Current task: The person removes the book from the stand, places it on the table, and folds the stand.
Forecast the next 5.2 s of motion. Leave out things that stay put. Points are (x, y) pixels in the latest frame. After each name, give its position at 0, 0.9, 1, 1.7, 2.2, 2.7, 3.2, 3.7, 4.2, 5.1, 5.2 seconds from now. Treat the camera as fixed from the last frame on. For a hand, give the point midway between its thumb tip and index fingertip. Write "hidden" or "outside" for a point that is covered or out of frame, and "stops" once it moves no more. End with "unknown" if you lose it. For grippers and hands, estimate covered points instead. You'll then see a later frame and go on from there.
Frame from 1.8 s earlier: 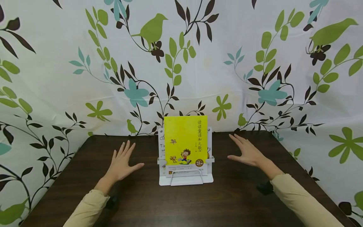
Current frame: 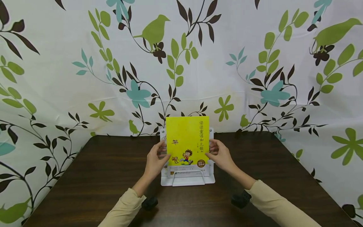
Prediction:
yellow children's book: (188, 146) (188, 147) (188, 147) (188, 146) (188, 140) (189, 134) (192, 129) (200, 130) (217, 140) (236, 156) (238, 158)
left hand: (165, 149) (165, 150) (166, 150) (165, 150) (165, 142) (165, 136) (167, 132) (175, 134) (193, 143) (215, 157) (217, 159)
right hand: (207, 149) (207, 149) (207, 149) (206, 149) (207, 141) (208, 135) (212, 131) (221, 131) (238, 138) (258, 153) (260, 156)

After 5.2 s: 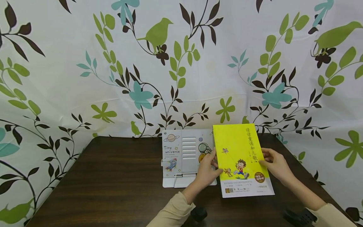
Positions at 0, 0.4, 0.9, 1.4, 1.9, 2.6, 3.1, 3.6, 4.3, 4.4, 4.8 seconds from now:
yellow children's book: (240, 160) (245, 165) (246, 170) (245, 175) (245, 177) stops
left hand: (219, 160) (223, 167) (227, 173) (227, 178) (230, 183) (230, 185) (227, 183) (231, 180) (212, 166) (204, 163) (168, 157)
right hand: (262, 157) (265, 162) (266, 167) (265, 175) (264, 178) (264, 178) (264, 178) (263, 171) (248, 161) (245, 160) (230, 157)

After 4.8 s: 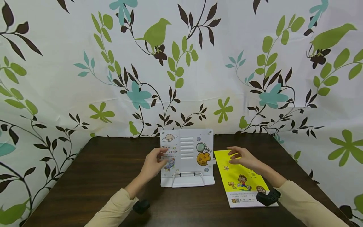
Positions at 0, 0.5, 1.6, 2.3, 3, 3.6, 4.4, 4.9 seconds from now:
left hand: (166, 157) (158, 152) (159, 152) (157, 158) (158, 166) (160, 167) (158, 148) (159, 148)
right hand: (228, 157) (215, 153) (211, 152) (209, 149) (207, 146) (206, 145) (200, 174) (195, 178)

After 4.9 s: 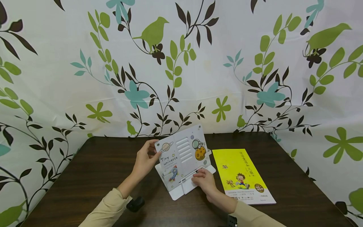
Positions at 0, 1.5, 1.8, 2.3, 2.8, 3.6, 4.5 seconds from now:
left hand: (157, 148) (156, 151) (155, 153) (157, 156) (162, 158) (170, 162) (173, 163)
right hand: (193, 177) (191, 174) (190, 173) (190, 169) (190, 167) (191, 163) (191, 162)

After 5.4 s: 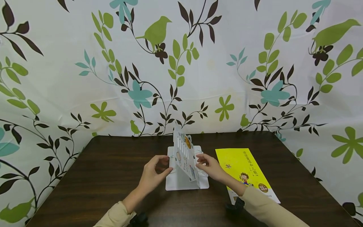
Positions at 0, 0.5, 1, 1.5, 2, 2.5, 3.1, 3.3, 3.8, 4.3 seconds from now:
left hand: (168, 166) (166, 169) (170, 173) stops
right hand: (195, 162) (186, 169) (183, 168) (183, 168) (183, 167) (189, 165) stops

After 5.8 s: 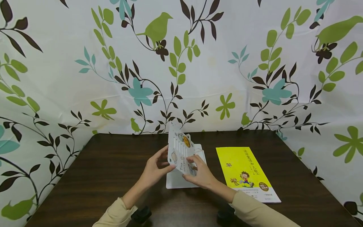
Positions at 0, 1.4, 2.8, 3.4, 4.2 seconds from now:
white folding book stand with space cartoons: (183, 157) (179, 162) stops
left hand: (170, 157) (153, 173) (151, 181) (151, 182) unknown
right hand: (182, 169) (190, 181) (192, 180) (202, 173) (203, 173)

